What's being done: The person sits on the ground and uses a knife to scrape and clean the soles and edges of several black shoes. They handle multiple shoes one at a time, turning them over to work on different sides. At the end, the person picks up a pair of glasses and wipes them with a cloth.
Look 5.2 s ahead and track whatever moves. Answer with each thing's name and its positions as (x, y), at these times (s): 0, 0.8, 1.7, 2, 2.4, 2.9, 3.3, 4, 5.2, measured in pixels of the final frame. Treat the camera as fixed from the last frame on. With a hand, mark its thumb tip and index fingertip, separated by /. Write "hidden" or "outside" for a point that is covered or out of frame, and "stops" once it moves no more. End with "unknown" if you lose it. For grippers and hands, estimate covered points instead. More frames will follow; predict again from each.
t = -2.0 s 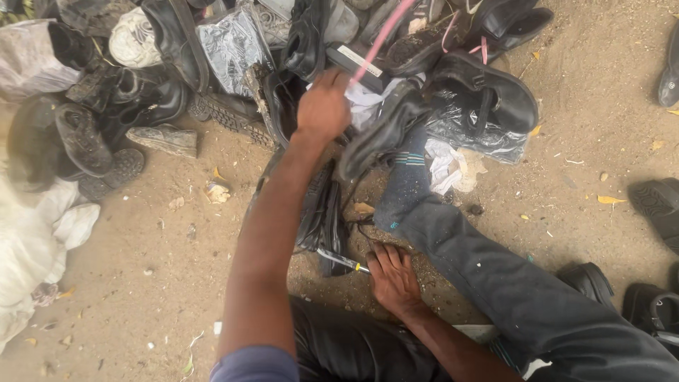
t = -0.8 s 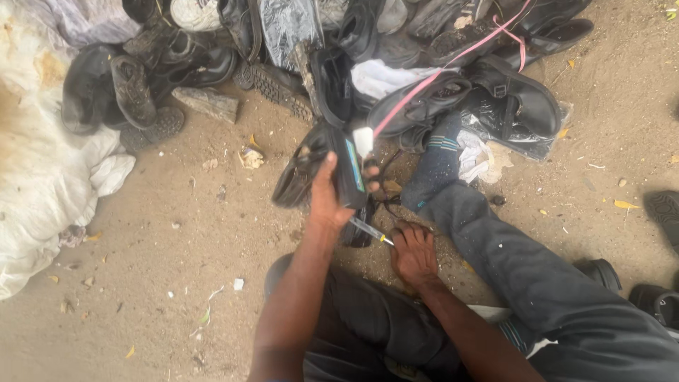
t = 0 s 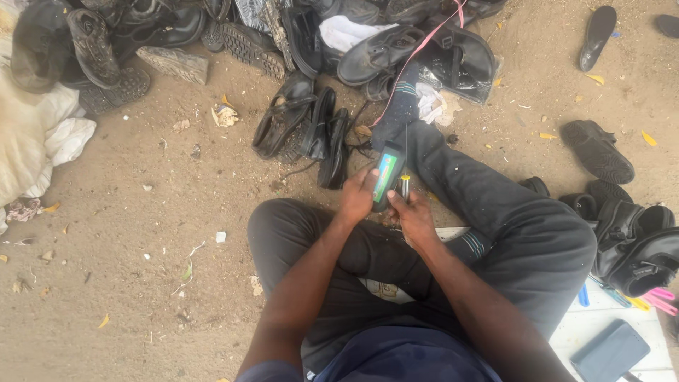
black-framed glasses with white tag: hidden hidden (384, 185) (392, 179) (387, 172) (370, 160) (372, 157) (400, 175) (388, 186)
knife with silver and yellow handle: (405, 178) (411, 173) (409, 179) (425, 174) (424, 175) (419, 175) (404, 179) (425, 166) (418, 169)
left hand: (372, 169)/(376, 163) (388, 183)/(384, 165) (377, 186)/(385, 176) (364, 177)/(372, 168) (384, 185)/(378, 176) (370, 174)/(367, 171) (369, 173)/(365, 172) (404, 204)/(400, 199) (395, 194)/(387, 185)
right hand: (389, 191)/(389, 194) (388, 198)/(398, 179) (395, 205)/(400, 199) (415, 187)/(411, 193) (406, 187)/(408, 186) (399, 191)/(400, 186) (396, 195)/(398, 192) (403, 186)/(412, 185) (398, 191)/(408, 187)

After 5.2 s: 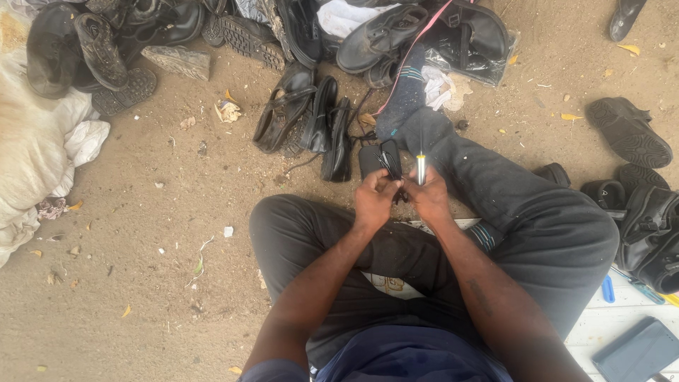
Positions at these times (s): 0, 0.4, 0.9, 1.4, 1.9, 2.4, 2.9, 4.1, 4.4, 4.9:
black-framed glasses with white tag: (390, 175) (383, 176) (392, 173) (391, 173) (391, 183) (392, 184) (396, 170) (416, 144) (416, 147) (412, 155)
knife with silver and yellow handle: (421, 157) (420, 157) (430, 159) (423, 164) (420, 165) (427, 159) (454, 165) (483, 150) (478, 150) (469, 150)
left hand: (397, 184)/(389, 174) (380, 180)/(376, 175) (377, 166)/(379, 171) (373, 169)/(370, 158) (377, 171)/(376, 173) (385, 184)/(379, 173) (362, 164)/(362, 159) (383, 158)/(384, 150) stops
right hand: (400, 180)/(410, 176) (409, 178)/(415, 177) (409, 177)/(420, 178) (410, 182)/(410, 176) (410, 185)/(410, 183) (413, 179)/(413, 176) (427, 176)/(428, 169) (446, 157)/(452, 150) (445, 157)/(451, 150) (441, 161)/(443, 154)

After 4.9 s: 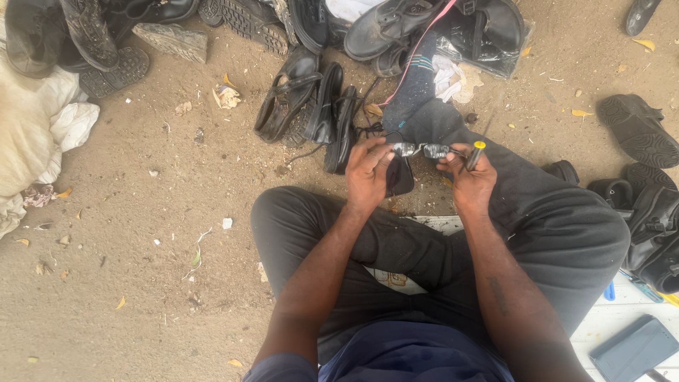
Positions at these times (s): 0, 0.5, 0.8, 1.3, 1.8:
black-framed glasses with white tag: (420, 150) (405, 168) (400, 177) (391, 175) (375, 166)
knife with silver and yellow handle: (480, 145) (443, 147) (437, 153) (434, 156) (400, 166)
left hand: (390, 154)/(391, 145) (383, 155)/(382, 150) (385, 167)/(388, 162) (369, 155)/(367, 140) (361, 170)/(359, 169)
right hand: (449, 155)/(452, 148) (425, 164)/(422, 161) (421, 164)/(416, 168) (411, 179)/(413, 178) (384, 184)/(387, 179)

